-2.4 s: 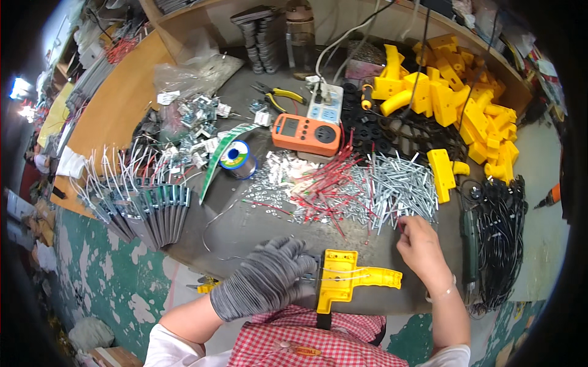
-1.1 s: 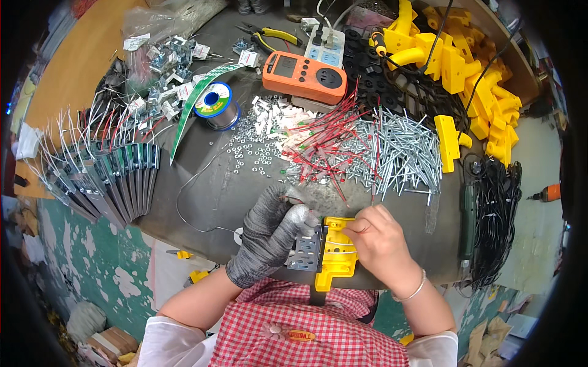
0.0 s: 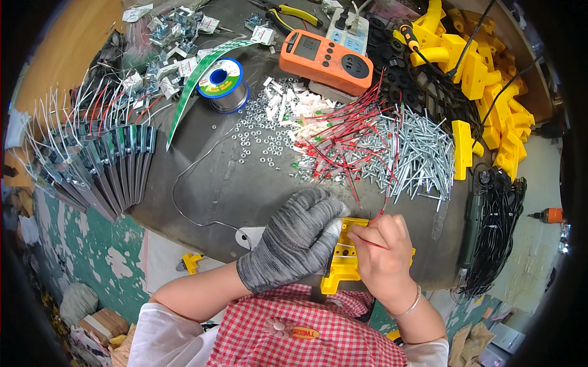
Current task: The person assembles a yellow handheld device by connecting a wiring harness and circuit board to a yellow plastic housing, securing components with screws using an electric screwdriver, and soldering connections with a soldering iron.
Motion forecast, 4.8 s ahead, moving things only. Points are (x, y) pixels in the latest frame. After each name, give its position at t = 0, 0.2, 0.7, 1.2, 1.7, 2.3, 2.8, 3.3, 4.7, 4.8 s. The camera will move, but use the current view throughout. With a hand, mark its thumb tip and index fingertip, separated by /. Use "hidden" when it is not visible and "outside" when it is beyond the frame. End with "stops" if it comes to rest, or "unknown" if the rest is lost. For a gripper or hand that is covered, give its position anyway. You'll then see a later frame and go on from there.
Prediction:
yellow plastic housing with metal plate: (344, 255) (343, 256) (348, 252) (343, 277) (343, 273) (350, 259) (349, 259) (349, 260) stops
indicator light with red wires: (364, 240) (364, 253) (365, 221) (352, 253) (353, 243) (357, 226) (357, 224) hidden hidden hidden
left hand: (336, 226)/(340, 208) (339, 226)/(343, 211) (344, 247)/(342, 216) (336, 275)/(333, 254) (342, 271)/(336, 248) (340, 266)/(343, 248) (346, 239)/(345, 198) (351, 231)/(354, 220) (329, 246)/(329, 229) (327, 244)/(328, 230)
right hand: (356, 238)/(357, 230) (354, 237)/(358, 234) (351, 250)/(368, 216) (320, 263)/(352, 260) (329, 249)/(354, 256) (364, 250)/(370, 241) (362, 237)/(367, 229) (369, 243)/(372, 233) (349, 243)/(351, 237) (347, 244)/(350, 240)

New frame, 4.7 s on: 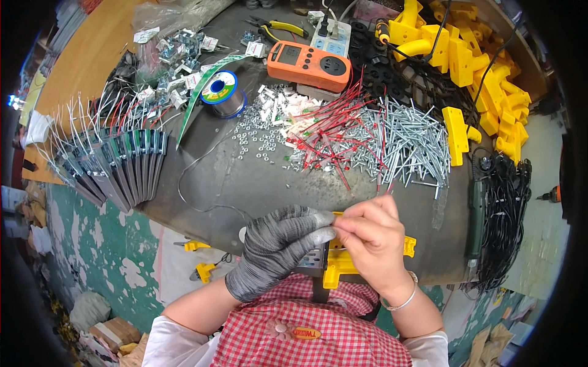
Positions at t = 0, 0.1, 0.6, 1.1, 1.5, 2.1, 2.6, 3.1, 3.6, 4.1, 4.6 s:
left hand: (319, 230)/(320, 215) (317, 227)/(318, 215) (310, 218)/(307, 205) (318, 239)/(312, 227) (311, 238)/(315, 224) (320, 237)/(313, 240) (326, 252)/(317, 231) (280, 139)/(283, 127) (295, 192)/(297, 177) (311, 226)/(311, 208) (318, 222)/(319, 211)
right hand: (340, 228)/(341, 221) (338, 229)/(339, 224) (335, 233)/(339, 229) (335, 240)/(334, 231) (333, 240)/(334, 231) (335, 244)/(341, 248) (337, 245)/(340, 244) (339, 232)/(348, 227) (342, 225)/(347, 221) stops

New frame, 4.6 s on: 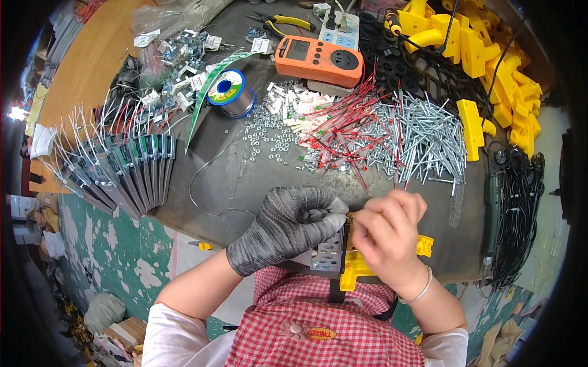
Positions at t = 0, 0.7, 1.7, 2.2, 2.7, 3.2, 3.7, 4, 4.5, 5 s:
small white insulating sleeve: (346, 217) (349, 221) (351, 224) (354, 228) (333, 211) (312, 192) stops
black power cord: hidden hidden hidden hidden hidden (505, 221) (496, 229) (469, 252) (462, 261) (460, 256)
left hand: (335, 225)/(335, 212) (338, 228)/(338, 215) (327, 216)/(322, 194) (325, 222)/(319, 220) (300, 231)/(283, 187) (274, 249)/(250, 190) (405, 318)/(421, 286) (397, 296)/(401, 261) (361, 296)/(366, 263) (302, 136)/(295, 127)
right hand: (359, 230)/(361, 222) (362, 229)/(363, 224) (361, 229)/(365, 225) (359, 245)/(368, 218) (366, 245)/(384, 198) (495, 225)/(502, 223) (523, 188)/(518, 200) (461, 252)/(489, 223) (361, 306)/(358, 288) (394, 267)/(393, 260)

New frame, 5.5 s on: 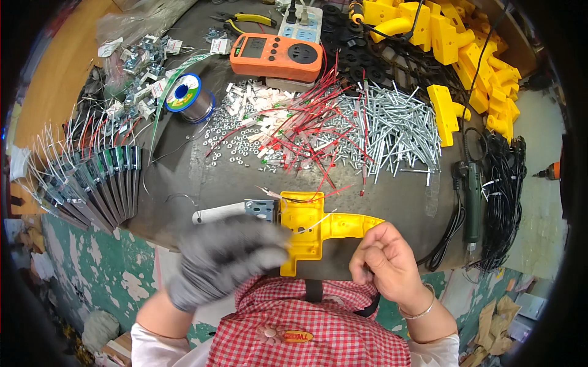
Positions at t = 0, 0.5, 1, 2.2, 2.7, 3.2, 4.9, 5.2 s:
black power cord: (441, 250) (434, 254) (434, 254) (436, 254) (435, 250) (436, 252) (434, 239) (435, 237)
left hand: (281, 258)/(280, 233) (303, 278)/(314, 261) (308, 284)/(320, 265) (307, 283)/(321, 263) (318, 282)/(337, 265) (320, 281)/(330, 245) (286, 227)/(283, 212) (289, 220)/(293, 212)
right hand: (364, 253)/(354, 245) (342, 271)/(338, 265) (331, 275)/(336, 270) (332, 275)/(335, 269) (343, 282)/(340, 272) (328, 283)/(332, 265) (300, 230)/(296, 224) (336, 229)/(327, 209)

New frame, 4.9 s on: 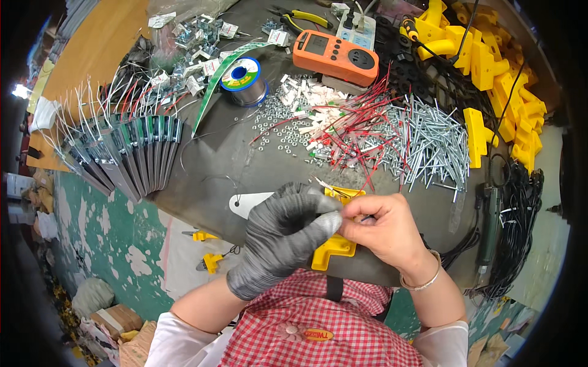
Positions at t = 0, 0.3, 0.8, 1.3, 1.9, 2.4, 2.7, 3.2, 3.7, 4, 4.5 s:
left hand: (330, 219)/(328, 204) (333, 213)/(336, 206) (329, 216)/(332, 208) (330, 214)/(334, 206) (340, 230)/(339, 204) (345, 237)/(344, 220) (345, 245)/(345, 232) (339, 253)/(346, 238) (339, 259)/(350, 241) (363, 191)/(357, 175) (352, 231)/(351, 220)
right hand: (338, 225)/(334, 219) (371, 229)/(366, 208) (345, 221)/(344, 209) (381, 217)/(379, 209) (358, 228)/(361, 220) (363, 234)/(360, 223) (363, 245)/(361, 237) (362, 248)/(367, 231) (370, 248)/(370, 233) (381, 249)/(384, 235) (361, 233)/(367, 226)

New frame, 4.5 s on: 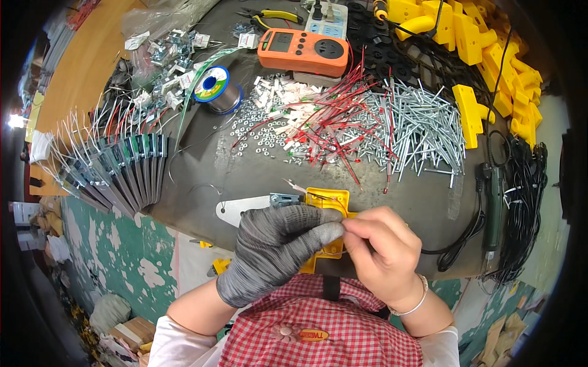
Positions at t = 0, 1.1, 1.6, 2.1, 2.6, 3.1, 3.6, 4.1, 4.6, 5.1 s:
small white insulating sleeve: hidden hidden hidden hidden hidden hidden hidden (321, 184) (328, 190) (334, 206)
left hand: (330, 231)/(331, 219) (311, 241)/(321, 230) (321, 238)/(315, 224) (267, 139)/(266, 131) (259, 147)/(262, 136) (259, 126)/(258, 119) (265, 104)/(262, 96) (316, 195)/(314, 181) (321, 198)/(319, 184) (314, 217)/(322, 199)
right hand: (344, 232)/(348, 224) (340, 235)/(348, 234) (342, 238)/(347, 237) (353, 215)/(351, 204) (353, 218)/(354, 212) (353, 217)/(354, 211) (355, 208)/(357, 201) (357, 204)/(361, 197) (355, 205)/(358, 197) (347, 214)/(351, 207)

